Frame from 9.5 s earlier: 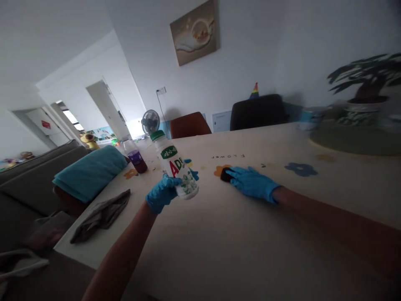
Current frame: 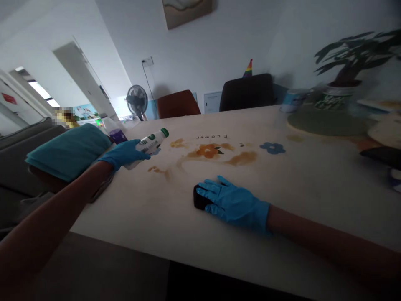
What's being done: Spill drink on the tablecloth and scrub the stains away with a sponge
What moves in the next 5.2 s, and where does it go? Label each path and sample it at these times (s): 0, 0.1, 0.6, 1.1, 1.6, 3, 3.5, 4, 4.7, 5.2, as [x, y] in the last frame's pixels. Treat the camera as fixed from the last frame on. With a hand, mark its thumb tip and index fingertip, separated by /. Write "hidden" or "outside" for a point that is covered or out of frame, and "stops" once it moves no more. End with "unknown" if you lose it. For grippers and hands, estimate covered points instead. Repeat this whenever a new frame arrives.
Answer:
black sponge: [201, 197] [201, 197] [198, 186] [196, 186] [197, 186] [198, 184] [196, 185] [203, 190] stops
white drink bottle with green cap: hidden [149, 148] [160, 144] [206, 123] [191, 118] [157, 130] [191, 121] [224, 131] [224, 128] [230, 128]
right hand: [203, 208]/[194, 190] [203, 208]/[194, 191] [197, 194]/[192, 180] [196, 193]/[191, 178] [197, 194]/[192, 179] [198, 191]/[194, 176] [197, 194]/[192, 179] [203, 198]/[198, 182] stops

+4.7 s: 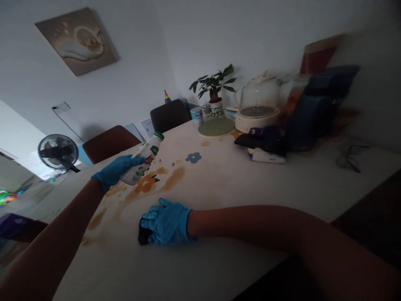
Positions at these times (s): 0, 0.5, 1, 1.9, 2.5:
black sponge: [145, 232] [144, 232] [144, 232] [162, 218] [137, 196]
white drink bottle with green cap: [142, 161] [147, 158] [159, 152] [153, 147] [27, 210]
left hand: [146, 157]/[146, 161] [150, 156]/[150, 158] [161, 159]/[153, 154] [154, 157]/[146, 149] [50, 216]/[38, 212]
right hand: [143, 242]/[139, 226] [142, 244]/[140, 227] [143, 242]/[140, 226] [161, 229]/[156, 210] [133, 204]/[137, 188]

